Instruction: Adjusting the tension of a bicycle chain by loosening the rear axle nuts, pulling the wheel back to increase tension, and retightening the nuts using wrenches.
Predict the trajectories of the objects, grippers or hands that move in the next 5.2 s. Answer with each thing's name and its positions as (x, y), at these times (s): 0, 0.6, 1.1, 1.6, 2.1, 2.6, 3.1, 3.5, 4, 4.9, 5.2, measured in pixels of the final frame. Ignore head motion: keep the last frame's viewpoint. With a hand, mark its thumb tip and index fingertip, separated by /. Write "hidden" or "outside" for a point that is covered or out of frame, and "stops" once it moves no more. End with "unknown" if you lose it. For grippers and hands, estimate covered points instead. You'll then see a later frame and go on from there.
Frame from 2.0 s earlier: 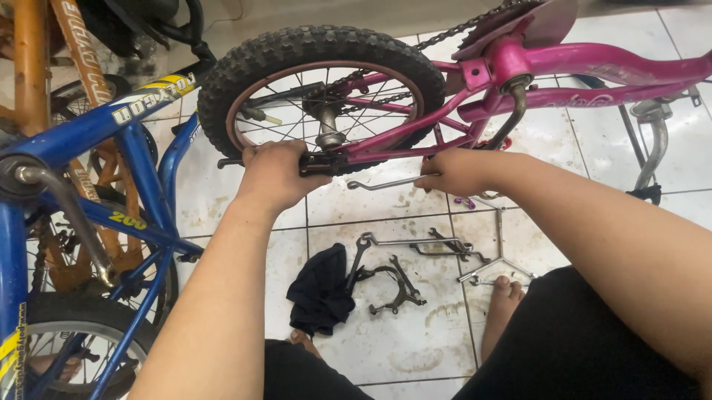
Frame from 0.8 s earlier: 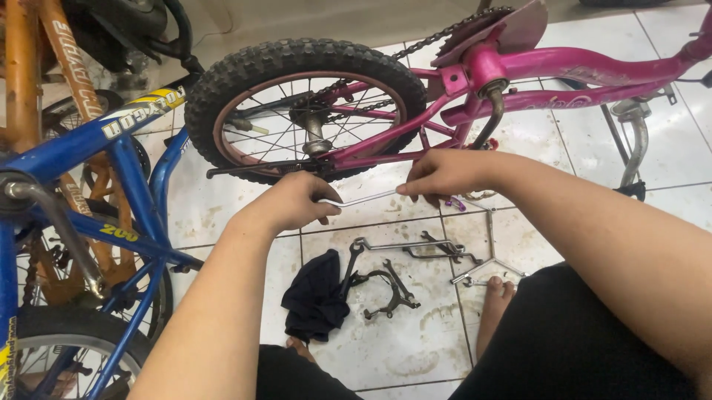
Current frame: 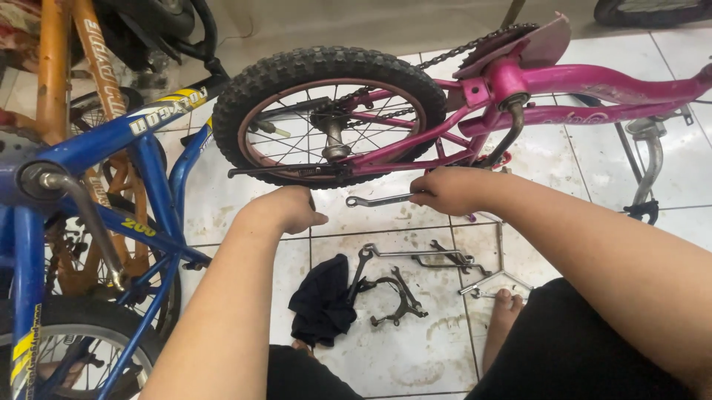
silver offset ring wrench: (389, 200) (409, 197) (433, 213) (439, 218) (432, 219) (435, 218) (430, 218) (441, 242) (432, 252) (437, 258) (437, 258)
left hand: (320, 219)/(307, 213) (330, 206)/(312, 195) (353, 200)/(333, 188) (343, 175)/(342, 184) (345, 173)/(352, 182) (348, 173)/(343, 188) (358, 181)/(348, 188) (355, 246)/(346, 243) (369, 263)/(356, 259) (423, 278)/(404, 257) (431, 275)/(415, 252)
right hand: (418, 197)/(418, 200) (438, 196)/(438, 198) (460, 210)/(461, 217) (461, 214)/(460, 217) (456, 213)/(459, 215) (451, 214)/(454, 215) (458, 220)/(459, 221) (458, 243)/(457, 243) (446, 268)/(444, 263) (464, 267)/(461, 254) (471, 265)/(468, 241)

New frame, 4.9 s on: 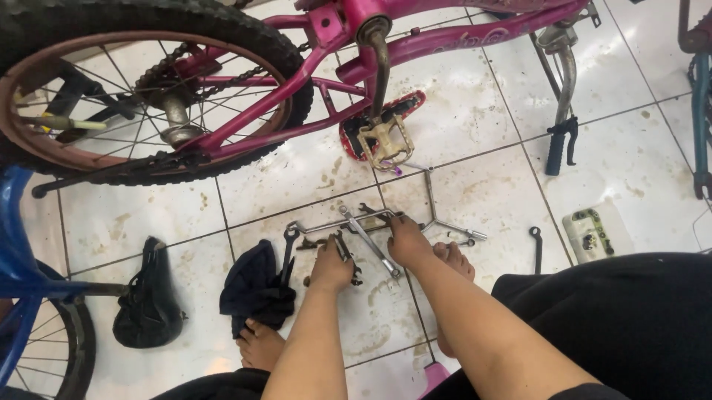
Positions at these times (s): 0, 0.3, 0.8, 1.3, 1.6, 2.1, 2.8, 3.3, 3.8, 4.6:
Y-shaped socket wrench: (434, 221) (434, 221) (434, 221) (434, 221) (439, 218) (432, 205) (425, 209) stops
small silver combination wrench: (456, 243) (456, 243) (456, 243) (456, 243) (456, 243) (456, 243) (448, 248) (484, 203) (479, 200) (235, 206)
left hand: (349, 258)/(329, 238) (355, 253)/(339, 231) (365, 251)/(351, 223) (374, 246)/(351, 222) (382, 242)/(356, 224) (384, 231)/(359, 211) (373, 242)/(359, 220) (372, 244)/(354, 223) (415, 221)/(399, 212) (250, 172)/(243, 175)
right hand: (393, 238)/(391, 224) (398, 235)/(395, 210) (400, 233)/(397, 212) (422, 236)/(418, 217) (439, 232)/(435, 212) (431, 205)/(428, 194) (442, 256)/(439, 248) (437, 208)/(440, 211) (433, 201)/(430, 202) (291, 198)/(289, 184)

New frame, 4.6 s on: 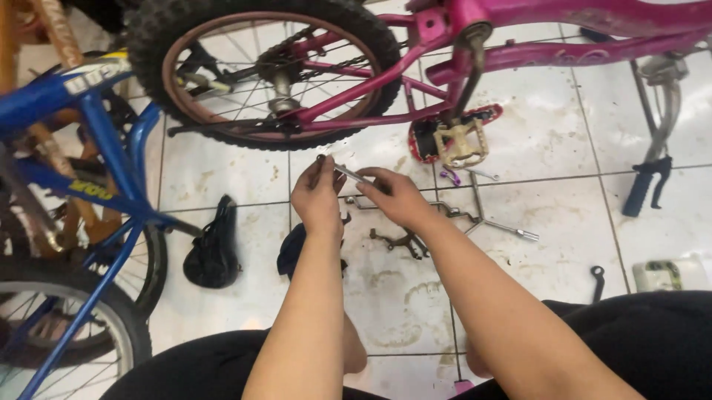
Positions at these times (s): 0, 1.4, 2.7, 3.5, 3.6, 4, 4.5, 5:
small silver combination wrench: (354, 174) (286, 149) (287, 154) (289, 144) (290, 143) (296, 147) (312, 164) (395, 199)
left hand: (330, 158)/(321, 161) (287, 137)/(276, 138) (252, 150)/(248, 145) (227, 129)/(231, 126) (229, 129)/(232, 125) (232, 129)/(233, 127) (237, 129)/(236, 129) (332, 178)/(330, 183)
right hand: (361, 187)/(360, 175) (333, 158)/(334, 152) (320, 160)/(321, 153) (317, 152)/(318, 141) (317, 150)/(315, 140) (317, 155)/(314, 148) (325, 167)/(322, 170) (408, 208)/(403, 199)

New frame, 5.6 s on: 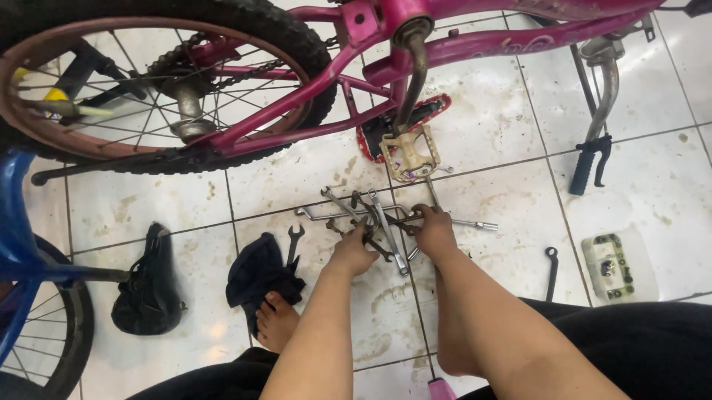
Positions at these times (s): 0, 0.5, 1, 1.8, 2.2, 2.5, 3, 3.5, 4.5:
small silver combination wrench: (344, 208) (333, 215) (327, 207) stops
left hand: (375, 252)/(363, 222) (361, 258)/(350, 243) (350, 252)/(336, 237) (350, 257)/(337, 246) (351, 257)/(338, 246) (354, 260)/(340, 248) (351, 261)/(340, 248) (352, 266)/(345, 247) (338, 260)/(329, 246)
right hand: (414, 228)/(415, 211) (417, 216)/(420, 213) (399, 201)/(404, 186) (418, 226)/(423, 219) (421, 204)/(418, 189) (407, 208)/(405, 190) (434, 188)/(428, 162) (396, 212)/(399, 194) (411, 201)/(407, 189)

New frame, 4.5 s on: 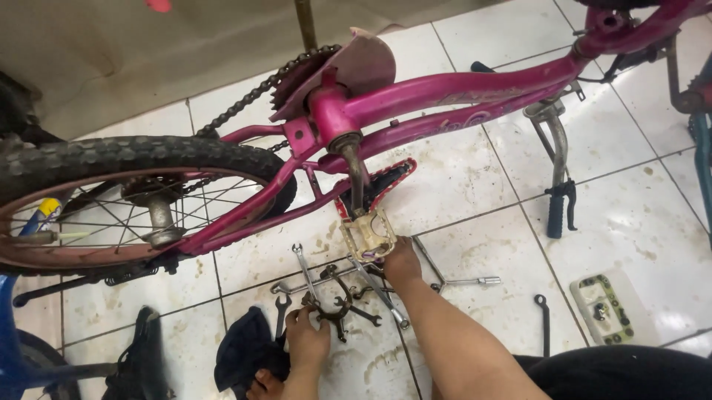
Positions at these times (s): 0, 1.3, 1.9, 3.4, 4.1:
small gray open-end wrench: hidden (334, 276) (269, 252) (380, 191) (409, 212)
left hand: (324, 322)/(315, 308) (323, 281)/(330, 273) (240, 267)/(250, 264) (371, 196)/(367, 188) (409, 199)/(397, 198)
right hand: (391, 255)/(386, 243) (333, 293)/(336, 280) (269, 262)/(273, 256) (399, 197)/(389, 200) outside/(703, 180)

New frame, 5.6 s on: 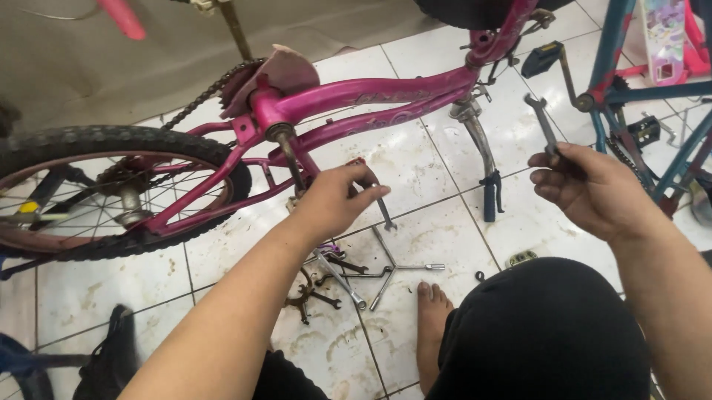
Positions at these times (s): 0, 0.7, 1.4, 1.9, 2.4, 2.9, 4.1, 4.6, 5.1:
small gray open-end wrench: (383, 208) (284, 265) (305, 282) stops
dark double open-end wrench: (548, 133) (274, 257) (248, 244) (194, 255) (202, 238) (193, 236) (190, 234) (210, 252) (201, 240)
left hand: (383, 193)/(373, 193) (290, 275)/(286, 275) (198, 288)/(188, 264) (196, 255)/(205, 253) (133, 289)/(122, 290) (117, 262)/(87, 241) (124, 256)/(124, 250) stops
right hand: (566, 145)/(556, 159) (299, 250)/(304, 252) (260, 237)/(262, 234) (188, 265)/(196, 238) (204, 245)/(213, 238) (191, 244)/(203, 236) (197, 240)/(203, 230) (200, 258)/(208, 256) (220, 227)/(200, 232)

